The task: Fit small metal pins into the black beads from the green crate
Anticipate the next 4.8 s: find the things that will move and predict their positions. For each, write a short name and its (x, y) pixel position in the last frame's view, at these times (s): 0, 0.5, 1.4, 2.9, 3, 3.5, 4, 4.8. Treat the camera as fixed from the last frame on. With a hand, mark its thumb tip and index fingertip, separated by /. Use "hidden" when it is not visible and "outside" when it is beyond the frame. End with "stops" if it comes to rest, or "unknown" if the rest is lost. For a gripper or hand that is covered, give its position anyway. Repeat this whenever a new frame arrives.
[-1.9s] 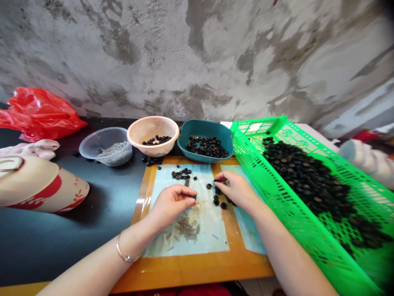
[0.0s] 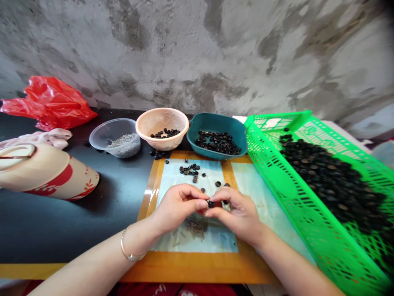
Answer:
left hand: (211, 204)/(207, 202) (210, 196)/(206, 205) (211, 203)/(208, 196) (198, 192)/(202, 191) (197, 194)/(201, 192) (201, 198)/(203, 195) (198, 199)/(199, 200) (206, 196)/(198, 188)
right hand: (206, 212)/(211, 203) (207, 207)/(209, 203) (206, 214)/(203, 206) (200, 204)/(202, 206) (205, 199)/(207, 201) (208, 192)/(209, 195) (205, 197)/(206, 201) (237, 183)/(237, 185)

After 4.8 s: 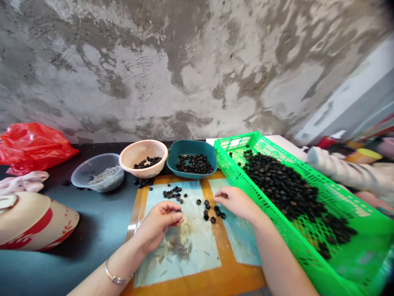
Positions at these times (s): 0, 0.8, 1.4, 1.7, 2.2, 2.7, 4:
round black bead: hidden (192, 207) (187, 215) (188, 216) (186, 219) (187, 221) (185, 225)
left hand: (185, 215)/(179, 209) (184, 212)/(183, 209) (184, 212)/(182, 210) (183, 214)/(183, 211) (185, 220)/(185, 214) (186, 220)/(186, 216) (187, 217)/(182, 228)
right hand: (213, 198)/(214, 201) (192, 206)/(189, 206) (188, 221)/(187, 212) (188, 219)/(188, 212) (188, 225)/(185, 218) (188, 226)/(185, 220) (184, 227)/(179, 220)

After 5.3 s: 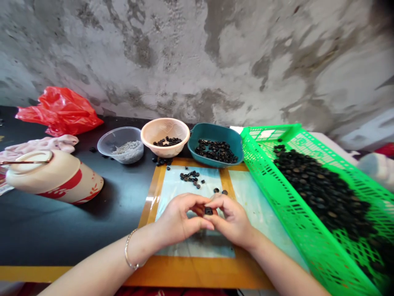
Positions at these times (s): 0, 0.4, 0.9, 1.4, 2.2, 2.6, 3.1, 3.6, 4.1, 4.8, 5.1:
small black insert piece: hidden hidden hidden hidden (196, 198) (196, 198) (199, 200) (201, 201) (204, 201) stops
small metal pin: hidden hidden hidden hidden hidden (202, 201) (204, 196) (207, 192) (205, 196) hidden hidden
left hand: (216, 227)/(214, 209) (183, 185)/(185, 181) (182, 185)/(190, 183) (193, 190)/(202, 188) (193, 200)/(199, 197) (194, 200)/(202, 199) (196, 203)/(200, 199) (200, 206)/(200, 199) (207, 204)/(202, 199) (204, 196)/(200, 193) (206, 199)/(201, 196)
right hand: (205, 216)/(208, 212) (314, 167)/(275, 160) (205, 196)/(198, 191) (191, 209)/(189, 210) (205, 208)/(203, 208) (208, 203)/(201, 203) (207, 200)/(202, 195) (208, 196)/(207, 189) (207, 196)/(207, 188) (224, 187)/(221, 181) (215, 194)/(215, 190)

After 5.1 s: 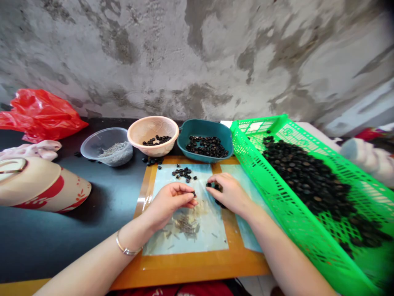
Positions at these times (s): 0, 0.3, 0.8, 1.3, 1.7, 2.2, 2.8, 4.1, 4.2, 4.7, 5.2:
round black bead: (209, 185) (204, 190) (200, 197) (199, 198) (196, 200) (195, 204) (195, 208) hidden hidden hidden hidden
left hand: (196, 195)/(192, 192) (195, 193)/(191, 189) (198, 198)/(195, 194) (198, 199)/(196, 195) (197, 194)/(194, 200) (199, 195)/(194, 205) (201, 196)/(195, 210) (182, 183)/(189, 173) (184, 184)/(191, 176) (187, 185)/(190, 183) (187, 185)/(193, 183)
right hand: (207, 189)/(206, 185) (204, 194)/(197, 186) (199, 201)/(200, 196) (198, 203)/(199, 197) (195, 205)/(194, 197) (196, 206)/(190, 199) (195, 212)/(193, 210) (302, 158)/(263, 150) (280, 156)/(250, 152) (193, 210)/(192, 210) (200, 193)/(194, 192)

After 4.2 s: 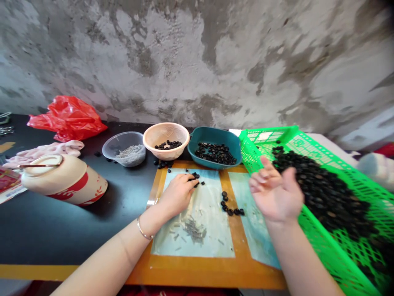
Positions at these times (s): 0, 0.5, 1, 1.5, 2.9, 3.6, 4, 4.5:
round black bead: hidden hidden hidden hidden hidden (224, 207) (219, 198) (211, 201)
small black insert piece: hidden hidden (196, 188) (202, 197) hidden (198, 192) (201, 196) (205, 200)
left hand: (192, 188)/(199, 181) (195, 189)/(198, 187) (195, 189)/(201, 187) (199, 200)/(206, 190) (203, 204)/(209, 199) (199, 192)/(198, 188) (204, 198)/(201, 191) (206, 203)/(203, 197)
right hand: (289, 166)/(259, 161) (200, 214)/(199, 214) (208, 198)/(202, 196) (205, 200)/(204, 192) (207, 202)/(205, 192) (226, 211)/(222, 207) (222, 203)/(217, 197) (210, 205)/(209, 198)

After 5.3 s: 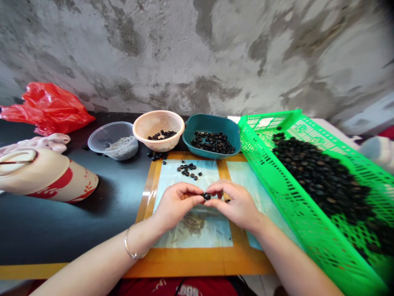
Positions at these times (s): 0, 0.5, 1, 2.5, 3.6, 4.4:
round black bead: (207, 197) (205, 197) (202, 196) (201, 203) (208, 205) (207, 200)
left hand: (204, 198)/(202, 193) (204, 194)/(202, 198) (202, 190)/(199, 197) (207, 196)/(197, 207) (215, 232)/(212, 191) (207, 211)/(206, 188)
right hand: (205, 201)/(206, 195) (201, 201)/(203, 195) (203, 201)/(201, 196) (203, 206)/(194, 201) (203, 210)/(208, 208) (209, 203)/(200, 198)

